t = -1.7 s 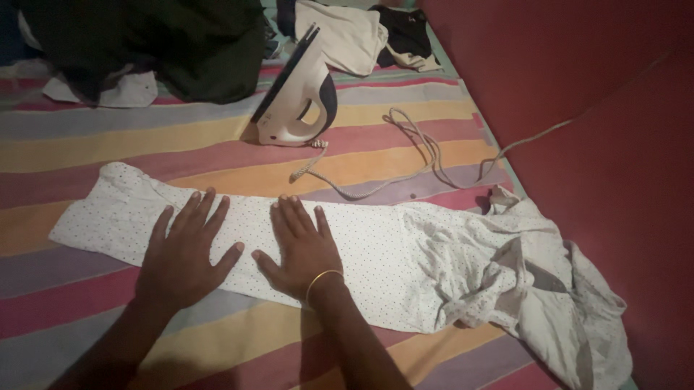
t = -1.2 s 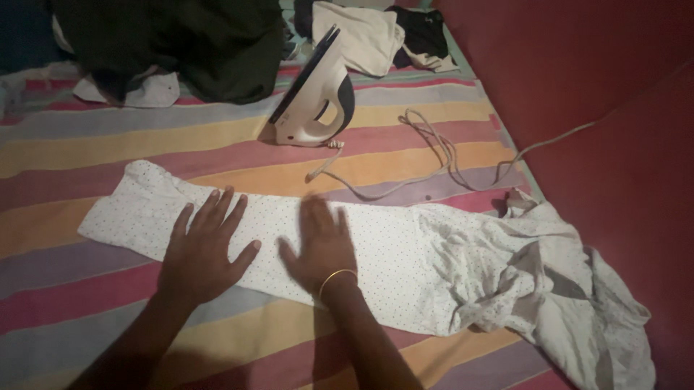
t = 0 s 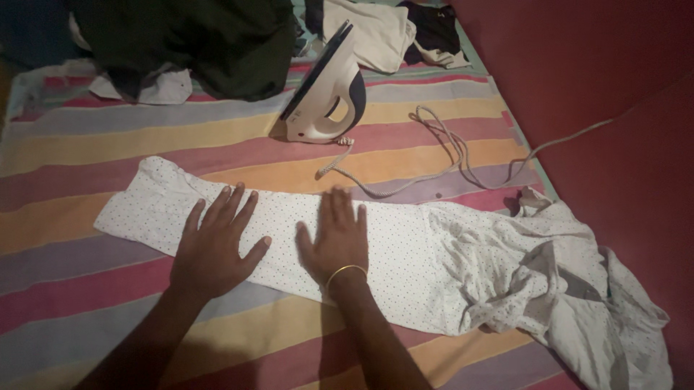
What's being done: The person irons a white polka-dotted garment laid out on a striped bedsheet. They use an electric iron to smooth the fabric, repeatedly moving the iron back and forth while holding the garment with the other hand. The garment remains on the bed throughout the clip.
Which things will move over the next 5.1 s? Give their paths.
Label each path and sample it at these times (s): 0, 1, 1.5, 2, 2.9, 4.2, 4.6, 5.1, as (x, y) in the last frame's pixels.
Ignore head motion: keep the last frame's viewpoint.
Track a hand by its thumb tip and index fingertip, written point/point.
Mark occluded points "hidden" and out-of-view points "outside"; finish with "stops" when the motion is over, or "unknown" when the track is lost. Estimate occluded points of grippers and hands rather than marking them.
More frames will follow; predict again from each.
white and navy electric iron: (324, 95) (324, 95) (324, 95) (324, 95) (324, 95) (324, 95) (333, 93) (412, 113)
left hand: (266, 242)/(250, 195) (265, 242)/(251, 195) (265, 240)/(250, 192) (262, 237)/(254, 193) (214, 217)/(182, 180) (264, 238)/(248, 192) stops
right hand: (301, 228)/(329, 191) (339, 245)/(377, 213) (368, 246)/(403, 213) (268, 237)/(296, 201) (332, 246)/(366, 213) (349, 129)/(399, 106) (341, 125)/(367, 99) (415, 98)/(403, 93)

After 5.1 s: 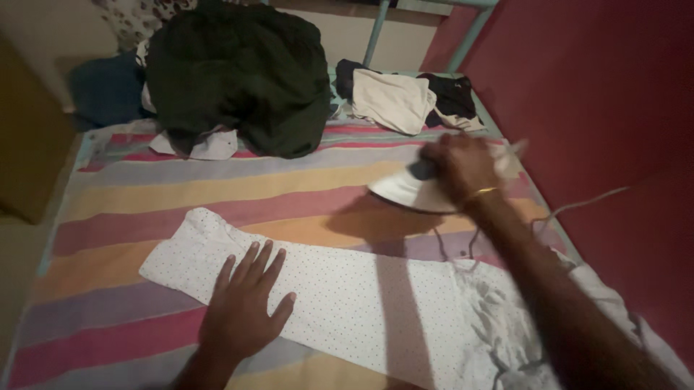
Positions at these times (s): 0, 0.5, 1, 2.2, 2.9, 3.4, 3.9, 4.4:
white and navy electric iron: (439, 182) (455, 261) (421, 282) (435, 339) (429, 371) (429, 340) (424, 333) (402, 304)
left hand: (292, 296)/(280, 248) (290, 301)/(279, 254) (287, 302)/(276, 254) (324, 318)/(315, 274) (329, 320)/(319, 276) stops
right hand: (439, 165)/(428, 159) (450, 252)/(439, 252) (428, 273)/(415, 253) (420, 312)/(449, 313) (420, 360)/(447, 345) (418, 318)/(448, 321) (407, 310)/(439, 314) (389, 284)/(419, 286)

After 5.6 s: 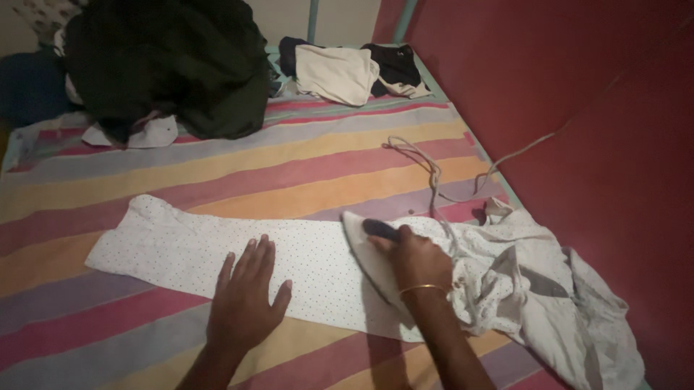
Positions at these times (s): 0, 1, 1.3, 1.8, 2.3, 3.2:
white and navy electric iron: (384, 257) (363, 280) (345, 297) (320, 291) (300, 292) (246, 272)
left hand: (287, 284)/(267, 242) (282, 286)/(266, 242) (235, 283)/(220, 238) (233, 282)/(211, 238) (215, 279)/(206, 241) (144, 272)/(116, 234)
right hand: (372, 240)/(404, 246) (352, 273)/(385, 269) (340, 292)/(370, 281) (313, 286)/(343, 273) (290, 290)/(324, 276) (228, 263)/(268, 253)

